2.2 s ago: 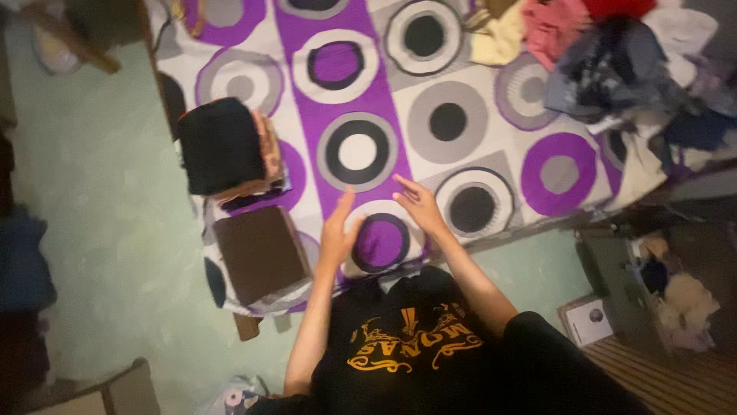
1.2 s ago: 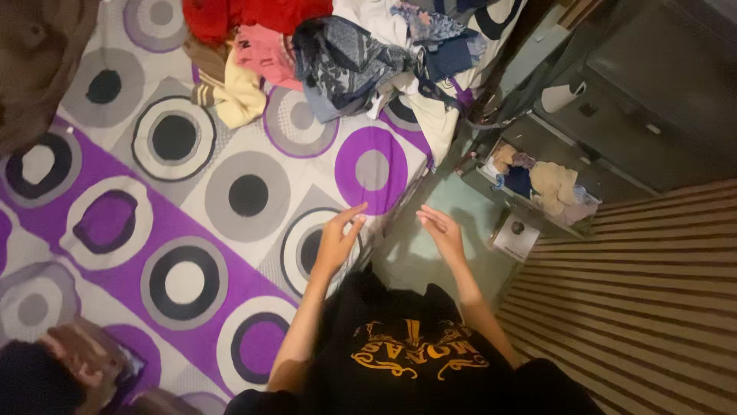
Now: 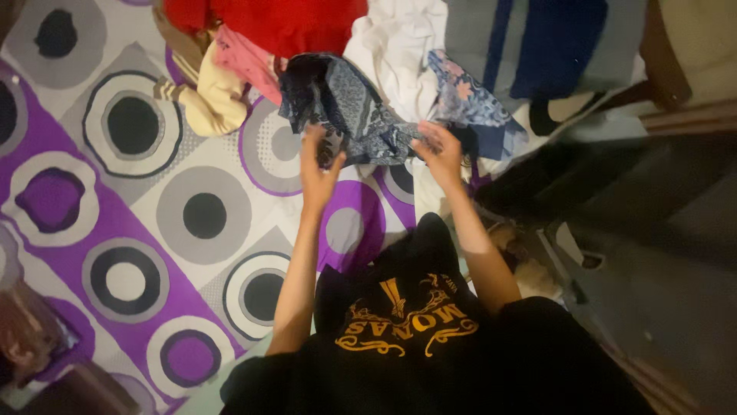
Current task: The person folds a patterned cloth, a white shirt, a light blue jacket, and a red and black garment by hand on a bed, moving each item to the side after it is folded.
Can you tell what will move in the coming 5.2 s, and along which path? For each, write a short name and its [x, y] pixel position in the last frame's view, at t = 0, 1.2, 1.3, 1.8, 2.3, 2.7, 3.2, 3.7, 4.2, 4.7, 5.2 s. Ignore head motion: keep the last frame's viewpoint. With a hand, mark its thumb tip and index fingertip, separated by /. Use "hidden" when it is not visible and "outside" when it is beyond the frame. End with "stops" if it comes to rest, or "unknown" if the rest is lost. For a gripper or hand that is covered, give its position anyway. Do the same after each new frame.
blue-grey patterned batik cloth: [343, 110] [383, 132] [368, 136] [274, 247] [252, 223] [276, 229] [268, 249] [244, 272] [245, 281] [230, 293] [225, 295]
left hand: [342, 156]/[320, 132] [300, 200]/[300, 206] [263, 211]/[268, 214] [106, 326]/[121, 324] [76, 377]/[83, 368] [157, 372]/[163, 360] [286, 279]/[278, 268] [306, 276]/[289, 261] [267, 280]/[271, 266] [229, 288]/[220, 274] [230, 288]/[234, 288]
right hand: [412, 142]/[421, 121] [475, 99]/[485, 121] [460, 103]/[474, 126] [344, 176]/[352, 185] [342, 128]/[350, 134] [345, 179]/[346, 172] [334, 212]/[333, 204] [281, 287]/[268, 282] [281, 273]/[266, 260] [261, 277]/[249, 278] [239, 277]/[232, 275]

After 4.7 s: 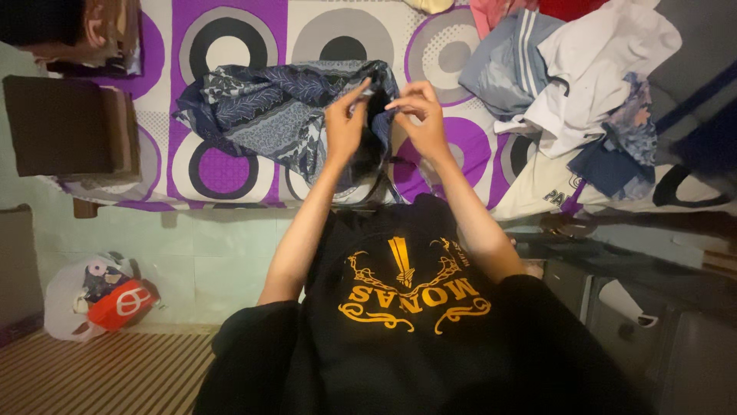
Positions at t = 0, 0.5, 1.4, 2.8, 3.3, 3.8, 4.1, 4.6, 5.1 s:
blue-grey patterned batik cloth: [288, 115] [279, 113] [371, 51] outside [326, 43] outside [295, 45] [315, 134] [319, 173]
left hand: [361, 100]/[363, 79] [369, 100]/[365, 105] [280, 118]/[280, 104] outside outside unknown
right hand: [397, 116]/[391, 106] [380, 97]/[379, 89] outside outside outside outside [455, 133]/[469, 151] [407, 230]/[418, 236] [405, 280]/[415, 286]

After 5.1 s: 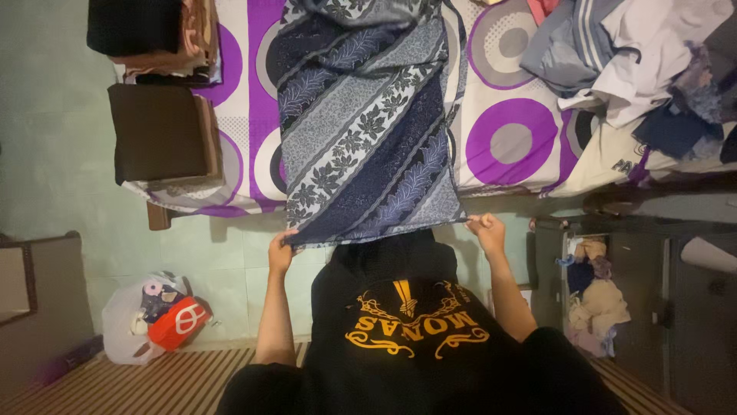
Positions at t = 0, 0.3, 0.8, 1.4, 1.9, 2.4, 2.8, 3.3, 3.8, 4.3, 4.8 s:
blue-grey patterned batik cloth: [368, 121] [369, 122] [367, 126] [373, 127] [386, 208] [435, 323] [394, 190] [374, 85] [370, 79] [364, 73] [383, 108]
left hand: [288, 250]/[296, 232] [293, 251]/[300, 235] [290, 251]/[298, 238] [288, 224]/[297, 216] [274, 303]/[287, 281] [222, 322]/[224, 301] [243, 138]/[254, 126] outside unknown
right hand: [471, 222]/[483, 226] [470, 224]/[481, 228] [468, 225]/[479, 229] [482, 203]/[494, 206] [517, 258]/[535, 263] [634, 268]/[669, 281] [553, 98]/[575, 99] unknown

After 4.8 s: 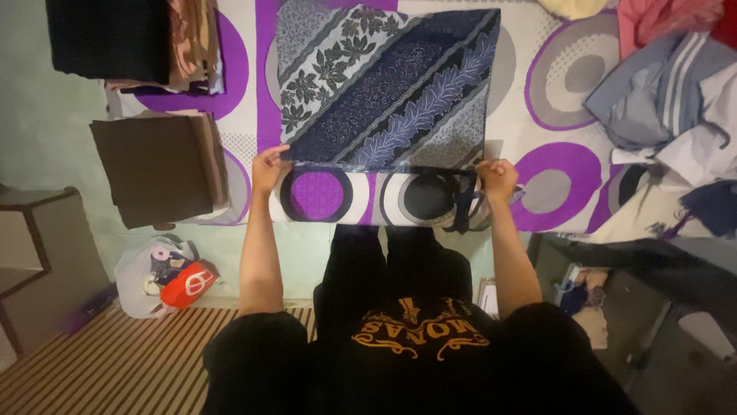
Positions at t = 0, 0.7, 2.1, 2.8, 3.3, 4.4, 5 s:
blue-grey patterned batik cloth: [386, 90] [382, 109] [383, 147] [388, 130] [375, 126] [383, 108] [388, 123]
left hand: [287, 164]/[288, 148] [347, 186]/[342, 167] [445, 180]/[446, 169] [458, 173]/[457, 164] [455, 189]/[460, 174] [280, 159]/[289, 155] [305, 189]/[305, 186]
right hand: [482, 164]/[489, 169] [459, 203]/[515, 203] [453, 235]/[461, 235] [448, 173]/[440, 172] [476, 160]/[470, 161] [472, 160]/[478, 154] [467, 157]/[484, 150]

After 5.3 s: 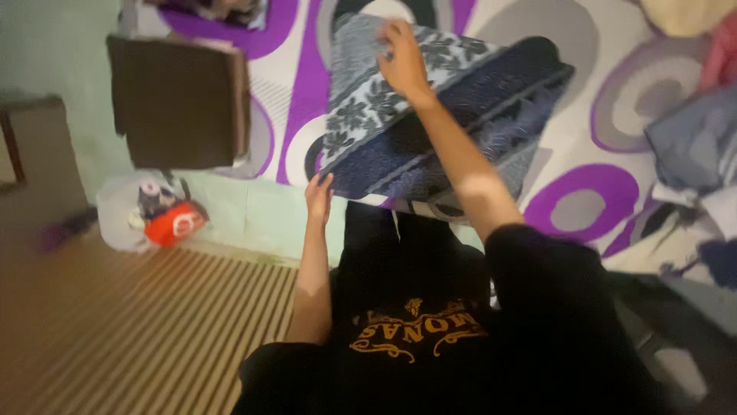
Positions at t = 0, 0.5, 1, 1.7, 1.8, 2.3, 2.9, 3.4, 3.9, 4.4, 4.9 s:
blue-grey patterned batik cloth: [438, 118] [425, 124] [475, 138] [477, 147] [478, 147] [485, 150] [485, 150] [502, 108] [494, 106] [483, 110] [433, 208]
left hand: [330, 175]/[327, 172] [338, 186]/[334, 183] [453, 247]/[445, 240] [501, 230]/[502, 217] [506, 233]/[506, 226] [443, 198]/[455, 172] [420, 195]/[449, 187] [455, 95]/[446, 102] [446, 77]/[437, 93] [438, 76]/[427, 80] [368, 186]/[366, 176]

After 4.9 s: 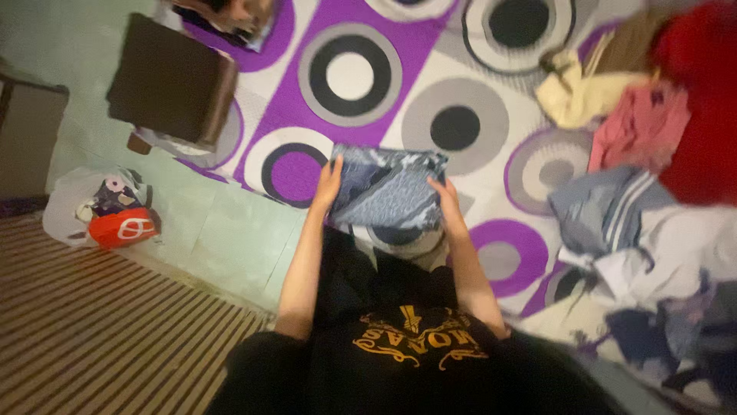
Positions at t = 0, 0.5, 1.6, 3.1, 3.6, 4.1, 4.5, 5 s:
blue-grey patterned batik cloth: [386, 188] [309, 63] outside outside outside outside hidden hidden
left hand: [339, 157]/[338, 157] [228, 104]/[233, 86] outside [367, 30]/outside [572, 257]/[592, 228] [667, 300]/[687, 282] outside [703, 242]/[671, 209]
right hand: [433, 178]/[430, 174] [350, 45]/[344, 32] outside [467, 49]/[476, 28] [624, 299]/[632, 280] [687, 370]/[685, 350] outside [721, 261]/outside

